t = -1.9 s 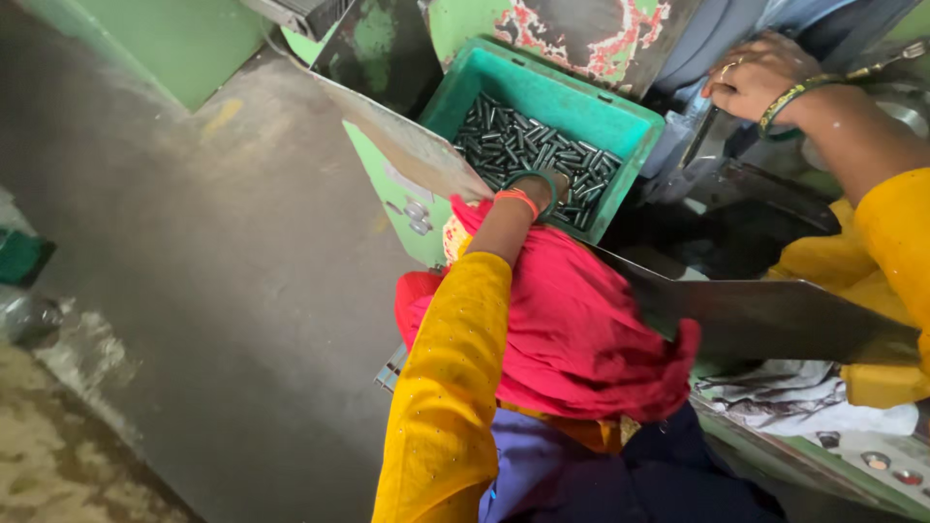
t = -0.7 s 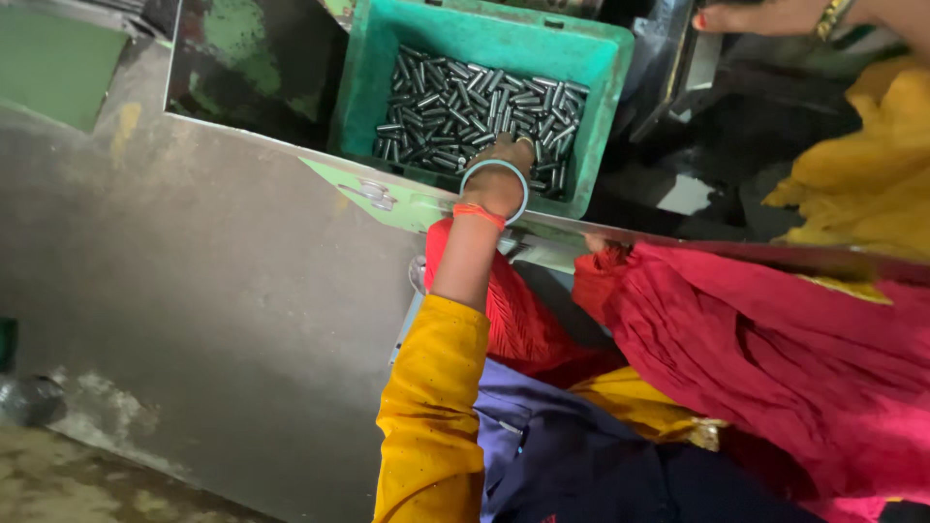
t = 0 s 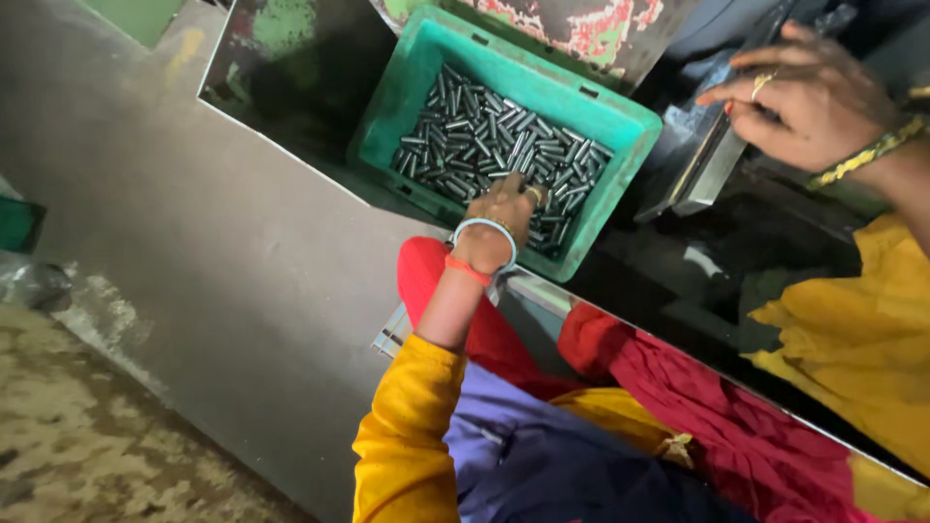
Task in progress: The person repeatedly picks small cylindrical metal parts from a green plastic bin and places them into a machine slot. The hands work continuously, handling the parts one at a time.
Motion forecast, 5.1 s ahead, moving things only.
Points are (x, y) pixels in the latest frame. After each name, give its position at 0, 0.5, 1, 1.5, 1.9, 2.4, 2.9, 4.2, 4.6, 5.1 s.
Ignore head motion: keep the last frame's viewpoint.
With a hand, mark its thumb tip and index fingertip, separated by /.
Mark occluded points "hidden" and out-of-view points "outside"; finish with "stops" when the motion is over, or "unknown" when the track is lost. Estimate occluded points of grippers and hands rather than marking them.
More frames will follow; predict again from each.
small cylindrical metal pin: hidden hidden hidden hidden hidden (668, 140) (731, 111) hidden hidden hidden
left hand: (516, 213)/(541, 197) (578, 258)/(584, 245) (551, 167)/(562, 145) (539, 167)/(556, 147) (545, 184)/(569, 157) (658, 155)/(652, 139) (727, 120)/(726, 101) (538, 125)/(470, 83) (528, 150)/(522, 137) (593, 141)/(603, 120)
right hand: (734, 116)/(716, 102) (756, 132)/(724, 111) (751, 47)/outside (726, 62)/(704, 53) (722, 86)/(700, 75) (732, 69)/(709, 42) (792, 55)/(756, 22) (726, 91)/(710, 86) (729, 89)/(716, 83) (737, 83)/(722, 79)

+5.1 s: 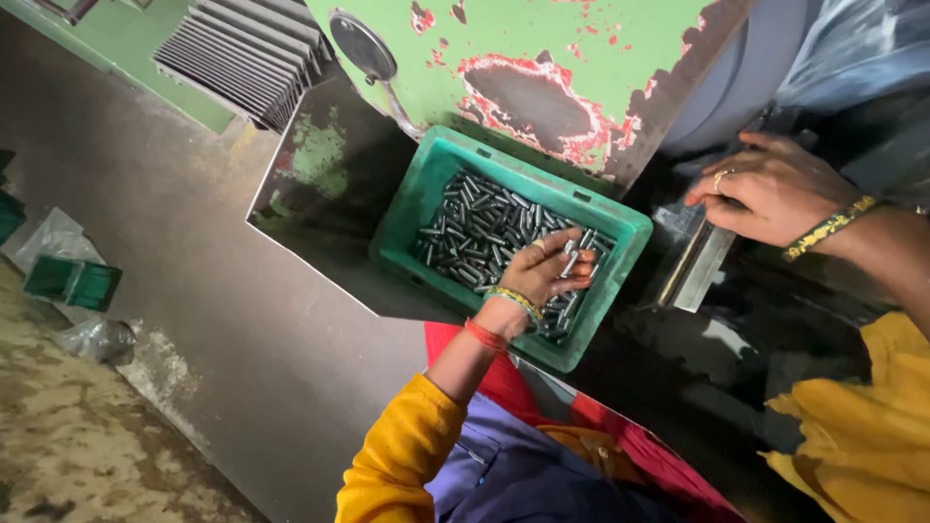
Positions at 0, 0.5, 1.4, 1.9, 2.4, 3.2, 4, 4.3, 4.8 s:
small cylindrical metal pin: (570, 263) (701, 236) (705, 247) hidden hidden hidden hidden hidden hidden
small cylindrical metal pin: hidden hidden hidden hidden hidden hidden hidden (622, 245) (681, 231)
left hand: (570, 254)/(583, 231) (696, 246)/(687, 233) (693, 265)/(699, 242) (671, 225)/(675, 193) (565, 286)/(573, 279) (686, 239)/(699, 219) (585, 262)/(590, 260) (613, 260)/(617, 238) (670, 238)/(680, 211)
right hand: (706, 208)/(696, 199) (714, 206)/(695, 197) (721, 220)/(700, 211) (709, 240)/(701, 216) (716, 231)/(687, 200) (704, 237)/(685, 196) (718, 224)/(692, 196) (718, 222)/(692, 196) (703, 250)/(685, 203)

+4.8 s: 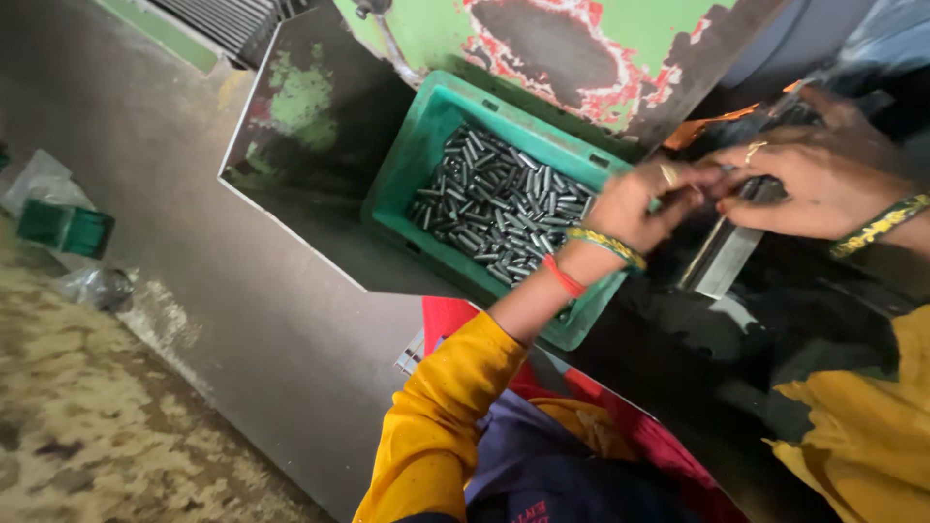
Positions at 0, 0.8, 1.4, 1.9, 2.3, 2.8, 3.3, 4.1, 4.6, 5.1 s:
left hand: (701, 201)/(716, 170) (577, 221)/(571, 199) (705, 196)/(724, 173) (566, 221)/(567, 221) (690, 228)/(693, 202) (611, 176)/(613, 171) (553, 198)/(557, 195) (726, 197)/(721, 188) (564, 263)/(566, 244) (635, 228)/(630, 211)
right hand: (734, 214)/(717, 160) (757, 165)/(728, 148) (736, 199)/(723, 155) (739, 176)/(711, 143) (748, 160)/(722, 141) (732, 186)/(705, 144) (734, 180)/(706, 144) (731, 162)/(706, 137) (755, 184)/(723, 149) (764, 168)/(735, 143)

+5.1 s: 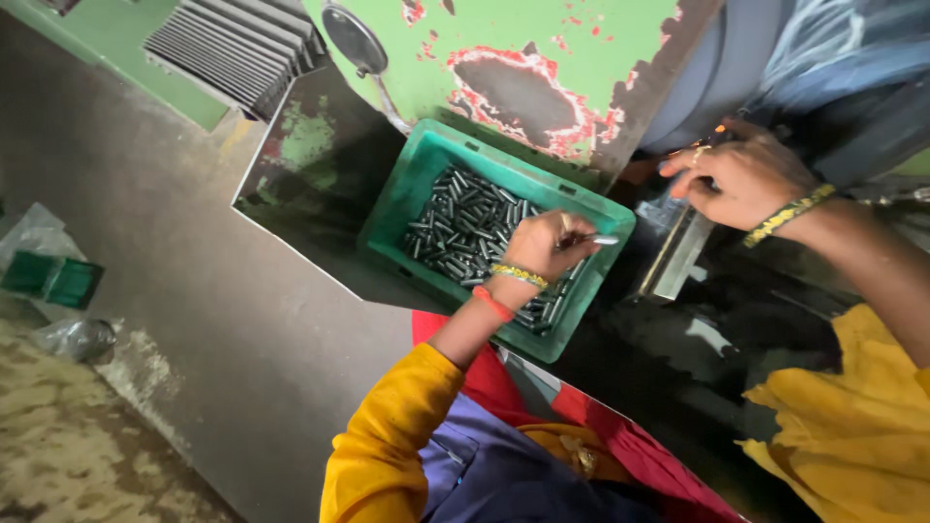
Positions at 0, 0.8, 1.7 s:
left hand: (594, 248)/(588, 234) (609, 202)/(614, 187) (650, 238)/(645, 224)

